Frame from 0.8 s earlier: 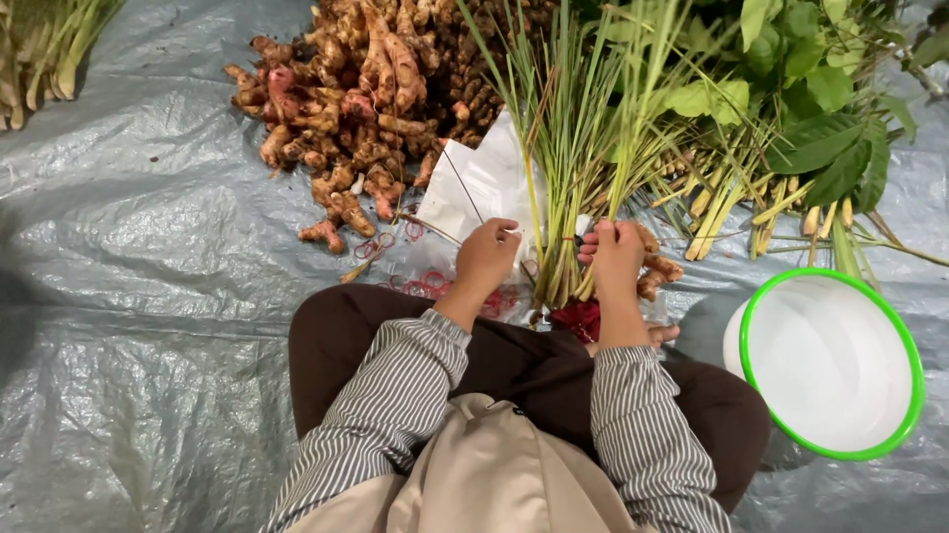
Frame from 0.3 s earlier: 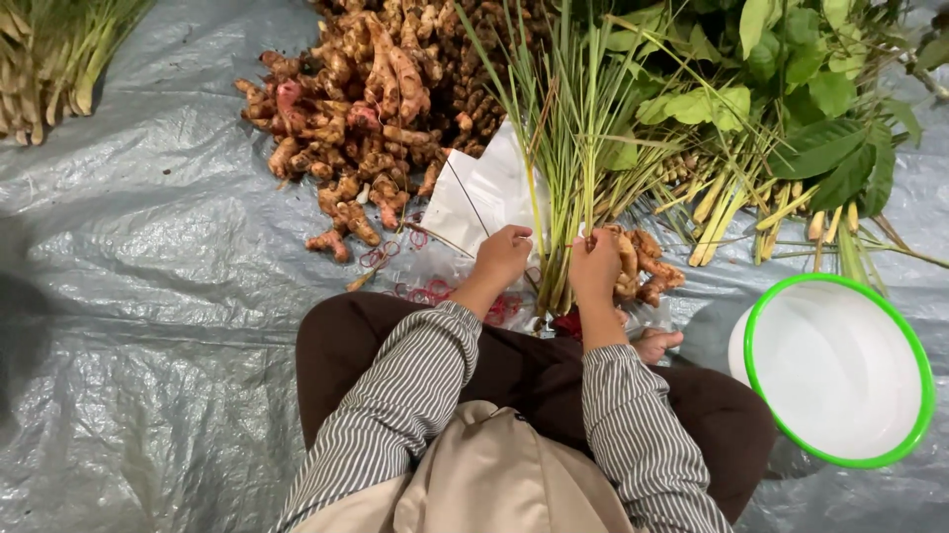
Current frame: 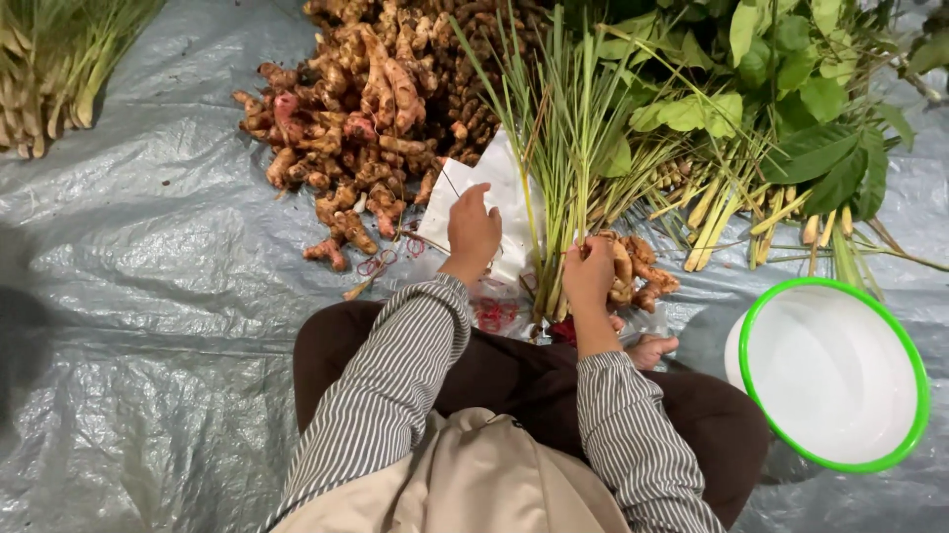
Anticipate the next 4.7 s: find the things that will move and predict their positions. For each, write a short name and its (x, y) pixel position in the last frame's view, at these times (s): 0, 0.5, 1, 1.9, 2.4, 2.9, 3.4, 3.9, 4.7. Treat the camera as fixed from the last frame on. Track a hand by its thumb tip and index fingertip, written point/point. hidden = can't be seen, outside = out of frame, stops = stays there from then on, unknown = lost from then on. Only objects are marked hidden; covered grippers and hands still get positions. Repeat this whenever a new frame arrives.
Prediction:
bunch of lemongrass stalks: (584, 163) (598, 161) (602, 144) (626, 155) (574, 159) (641, 163) (667, 168) (780, 209) (608, 154)
white plastic bag: (495, 204) (496, 206) (500, 211) (488, 200) (501, 236) (524, 234) (559, 220) (602, 221) (546, 208)
white plastic bag: hidden hidden hidden hidden hidden (480, 205) (475, 206) (401, 169) (406, 205)
left hand: (495, 213)/(488, 188) (484, 206)/(476, 205) (459, 203)/(464, 205) (460, 196)/(440, 204) (525, 233)/(510, 237) (470, 198)/(455, 204) (443, 187)/(435, 192) (357, 186)/(350, 185) (552, 252)/(548, 231)
right hand: (573, 247)/(584, 245) (579, 242)/(587, 241) (558, 223)/(577, 207) (562, 225)/(577, 223) (524, 243)/(542, 219) (570, 239)/(578, 217) (587, 232)/(602, 229) (677, 236)/(684, 239) (548, 236)/(562, 230)

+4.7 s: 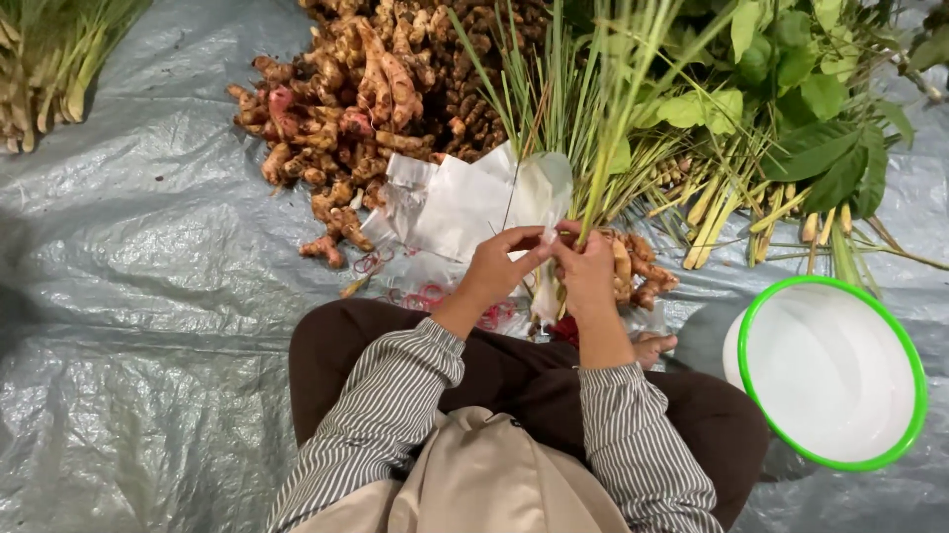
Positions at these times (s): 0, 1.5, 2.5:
bunch of lemongrass stalks: (607, 151) (626, 154) (631, 159)
white plastic bag: (544, 207) (537, 247) (529, 244)
left hand: (550, 250)/(546, 229) (497, 240)/(509, 223) (494, 215)/(487, 215)
right hand: (546, 235)/(560, 228) (576, 226)/(580, 226) (573, 235)/(591, 214)

